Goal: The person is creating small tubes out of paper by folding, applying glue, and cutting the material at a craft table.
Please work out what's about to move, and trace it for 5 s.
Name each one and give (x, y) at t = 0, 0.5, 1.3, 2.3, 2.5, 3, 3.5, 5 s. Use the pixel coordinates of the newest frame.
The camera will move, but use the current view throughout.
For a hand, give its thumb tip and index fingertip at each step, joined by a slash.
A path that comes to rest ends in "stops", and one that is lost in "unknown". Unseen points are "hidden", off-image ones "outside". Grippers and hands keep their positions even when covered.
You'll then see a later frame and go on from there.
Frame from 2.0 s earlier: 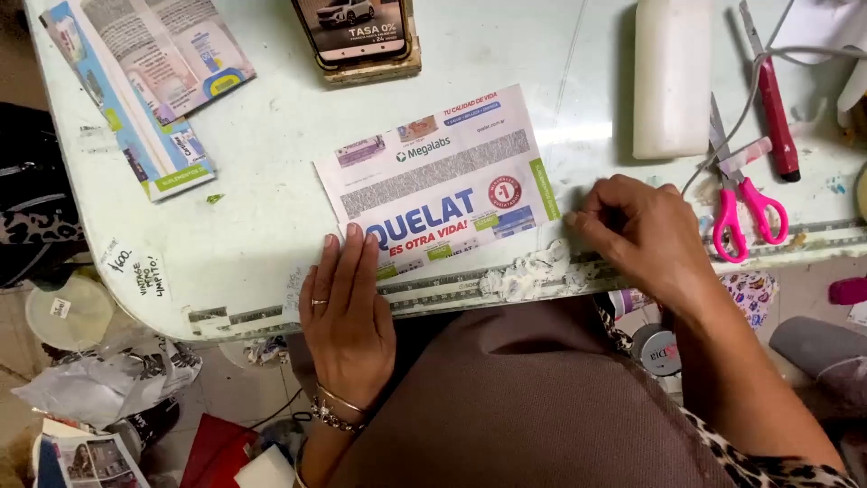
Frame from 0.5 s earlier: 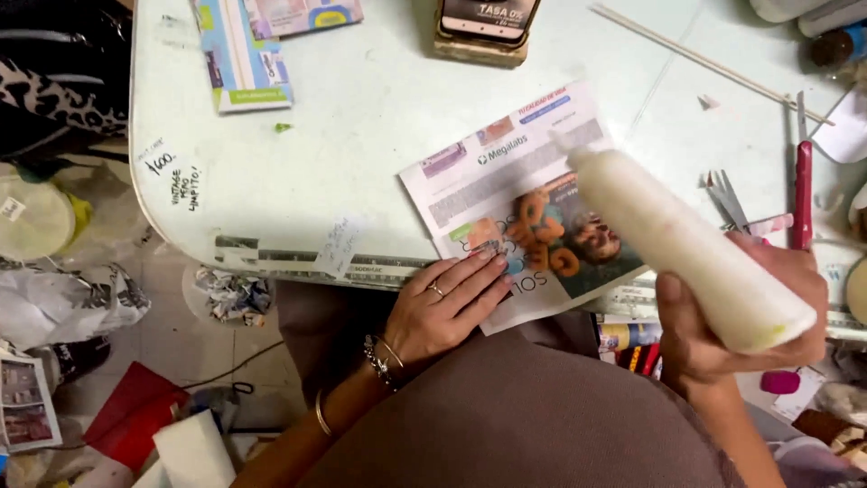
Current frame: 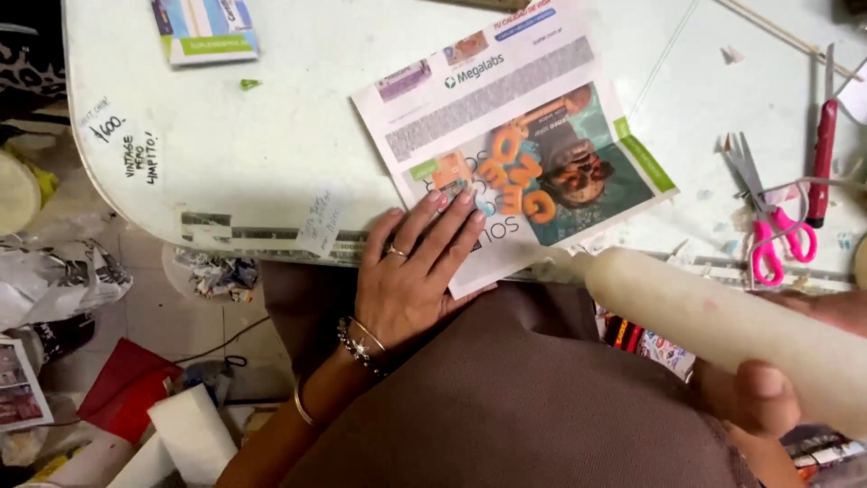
white glue bottle: hidden hidden (654, 371) (602, 365) (619, 359) (670, 337) (647, 349) (703, 318)
left hand: (495, 285)/(480, 211) (479, 266)/(490, 250) (492, 268)/(496, 219) (480, 248)/(499, 218) (486, 260)/(498, 217) (495, 271)/(500, 218) (494, 264)/(501, 217) (504, 266)/(504, 218)

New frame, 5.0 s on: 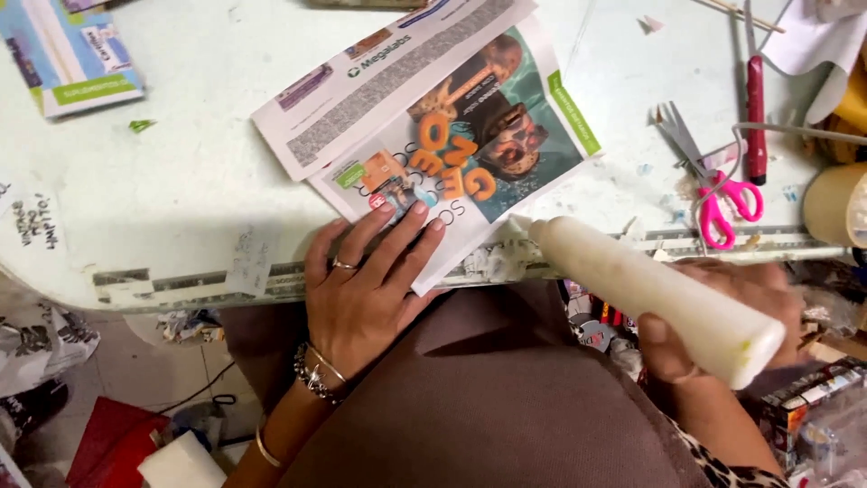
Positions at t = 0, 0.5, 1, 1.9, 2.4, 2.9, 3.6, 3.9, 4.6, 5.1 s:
printed Quelat paper flyer: (433, 136) (426, 134) (424, 127) (424, 125) (424, 126) (424, 127) (449, 199) (419, 176) (386, 147) (389, 138)
white glue bottle: (653, 296) (676, 273) (697, 252) (717, 235) (726, 236) (705, 241) (651, 135) (640, 126) stops
left hand: (450, 271)/(438, 222) (449, 274)/(439, 221) (450, 275)/(441, 223) (451, 273)/(441, 221) (454, 274)/(441, 222) (451, 274)/(442, 223) (384, 293)/(412, 283) (395, 272)/(360, 229) (368, 255)/(326, 212) (409, 271)/(418, 233)
right hand: (678, 298)/(732, 292) (695, 278)/(777, 292) (708, 260)/(770, 254) (713, 249)/(783, 245) (725, 254)/(851, 255) (708, 240)/(714, 258) (651, 202)/(667, 160) (602, 239)/(592, 228) (442, 249)/(424, 226) (443, 247)/(426, 226)

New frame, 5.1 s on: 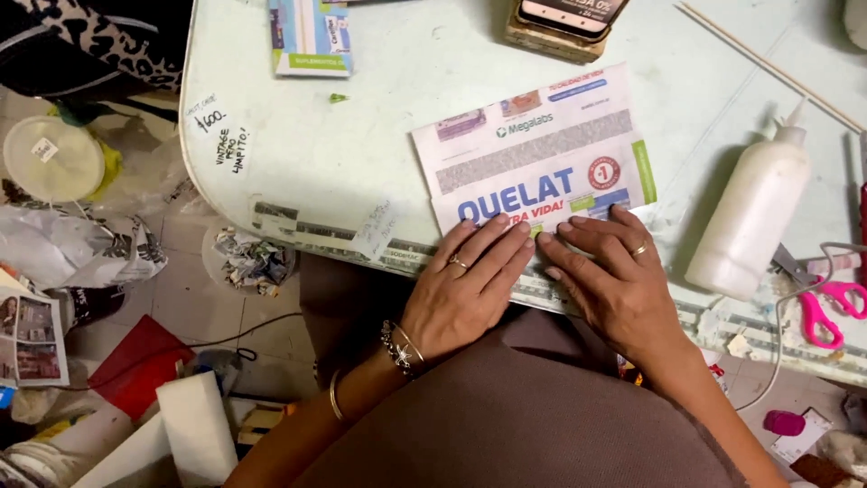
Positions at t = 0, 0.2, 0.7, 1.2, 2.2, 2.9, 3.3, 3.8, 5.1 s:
printed Quelat paper flyer: (535, 160) (535, 161) (544, 155) (530, 162) (575, 177) (576, 180) (579, 172) (579, 175) (573, 211)
left hand: (514, 276)/(534, 246) (520, 282)/(533, 247) (519, 284)/(526, 258) (496, 269)/(491, 212) (497, 294)/(510, 272) (524, 316)/(528, 269) (542, 315)/(543, 263) (516, 258)/(508, 202) (549, 311)/(544, 265)
right hand: (549, 264)/(543, 242) (545, 265)/(540, 238) (517, 261)/(506, 194) (575, 212)/(607, 139) (522, 304)/(508, 246) (558, 252)/(581, 150) (568, 226)/(577, 146) (543, 243)/(572, 153) (661, 38)/outside

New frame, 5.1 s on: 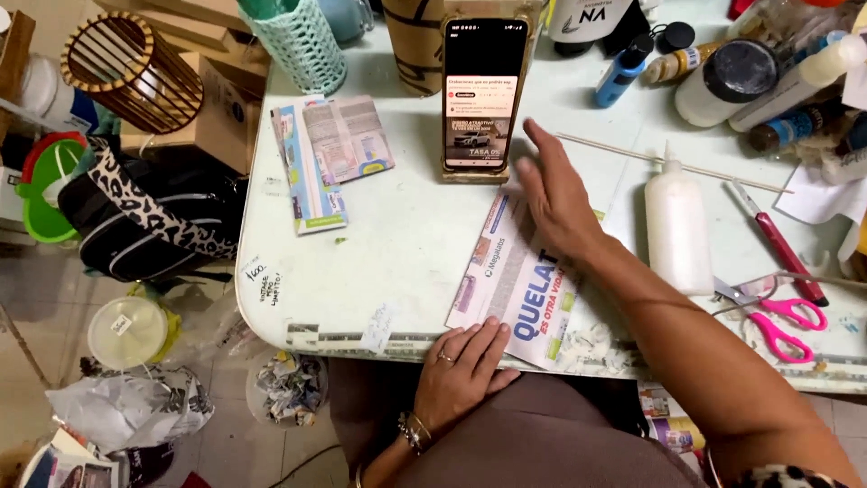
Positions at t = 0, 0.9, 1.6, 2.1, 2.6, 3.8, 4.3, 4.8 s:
printed Quelat paper flyer: (518, 282) (511, 277) (492, 273) stops
left hand: (523, 366)/(507, 328) (530, 371)/(523, 337) (533, 370)/(513, 318) stops
right hand: (521, 166)/(530, 120) (498, 116)/(486, 89) (489, 121)/(485, 88) (490, 110)/(483, 94) (491, 119)/(485, 96) (480, 130)/(485, 94) stops

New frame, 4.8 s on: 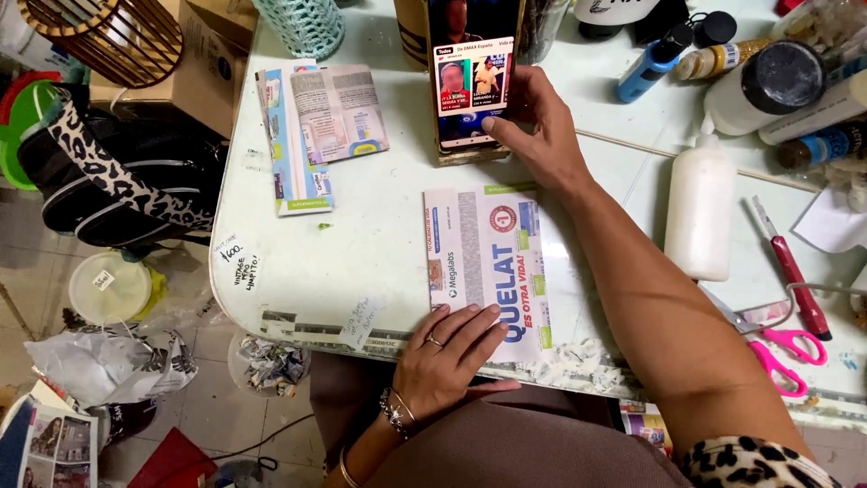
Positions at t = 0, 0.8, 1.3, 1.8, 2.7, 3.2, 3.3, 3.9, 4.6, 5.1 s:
right hand: (486, 120)/(496, 79) (493, 112)/(495, 80) (495, 108)/(495, 77) (493, 110)/(496, 78) (492, 110)/(496, 77) (480, 130)/(497, 78) (480, 129)/(497, 80) (481, 129)/(498, 79) (460, 149)/(502, 67) (477, 135)/(498, 73)

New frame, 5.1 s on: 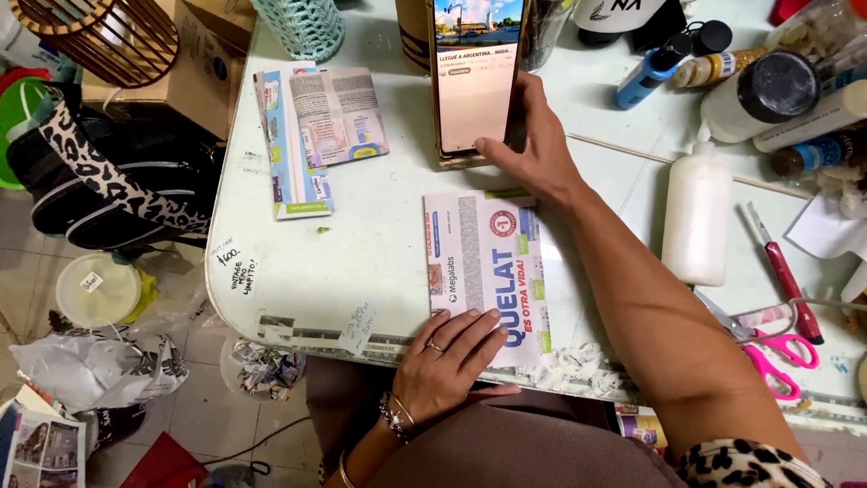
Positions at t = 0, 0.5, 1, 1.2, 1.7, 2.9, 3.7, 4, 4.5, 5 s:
right hand: (479, 140)/(500, 78) (499, 133)/(498, 82) (473, 121)/(495, 89) (489, 126)/(495, 88) (503, 106)/(495, 86) (485, 134)/(497, 84) (485, 132)/(496, 84) (482, 132)/(496, 84) (490, 119)/(494, 86) (480, 129)/(497, 87)

